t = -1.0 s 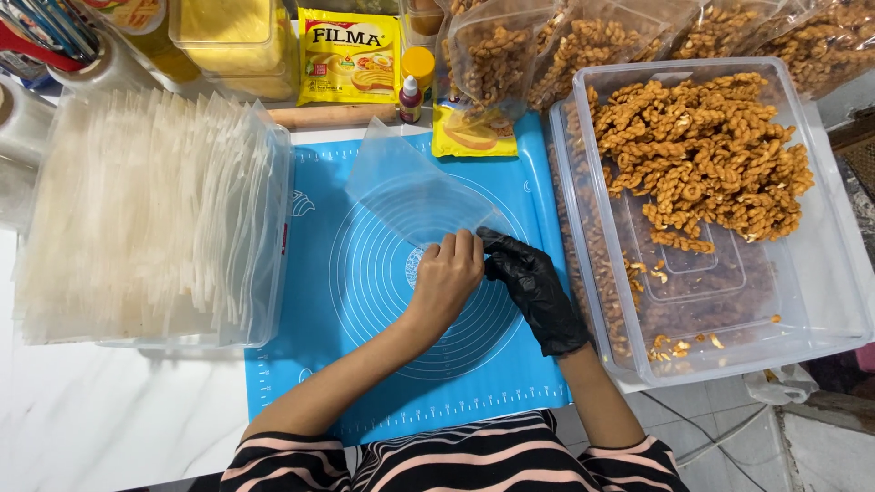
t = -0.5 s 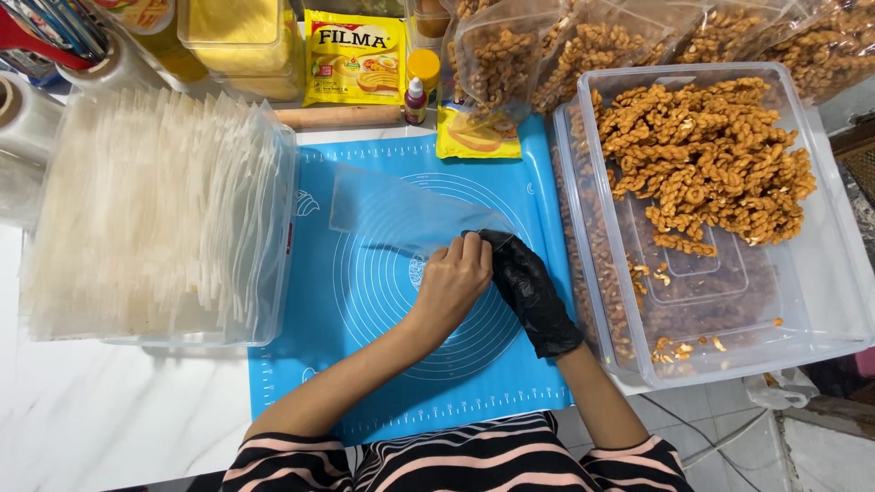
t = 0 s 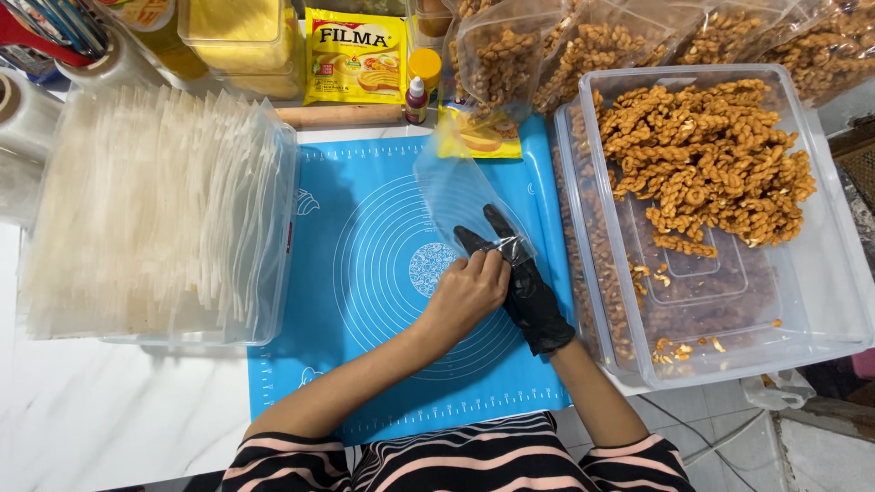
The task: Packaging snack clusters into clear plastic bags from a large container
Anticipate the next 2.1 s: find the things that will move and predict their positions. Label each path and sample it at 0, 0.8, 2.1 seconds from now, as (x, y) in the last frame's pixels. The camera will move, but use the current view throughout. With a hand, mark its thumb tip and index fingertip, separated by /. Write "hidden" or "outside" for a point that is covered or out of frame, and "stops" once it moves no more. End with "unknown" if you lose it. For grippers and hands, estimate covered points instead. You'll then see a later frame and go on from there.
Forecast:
clear plastic bag: (468, 198) (455, 210) (473, 238)
left hand: (490, 268)/(493, 273) (464, 254)/(512, 225) (418, 213)/(463, 184)
right hand: (520, 255)/(507, 240) (525, 272)/(511, 254) (502, 258)/(477, 229)

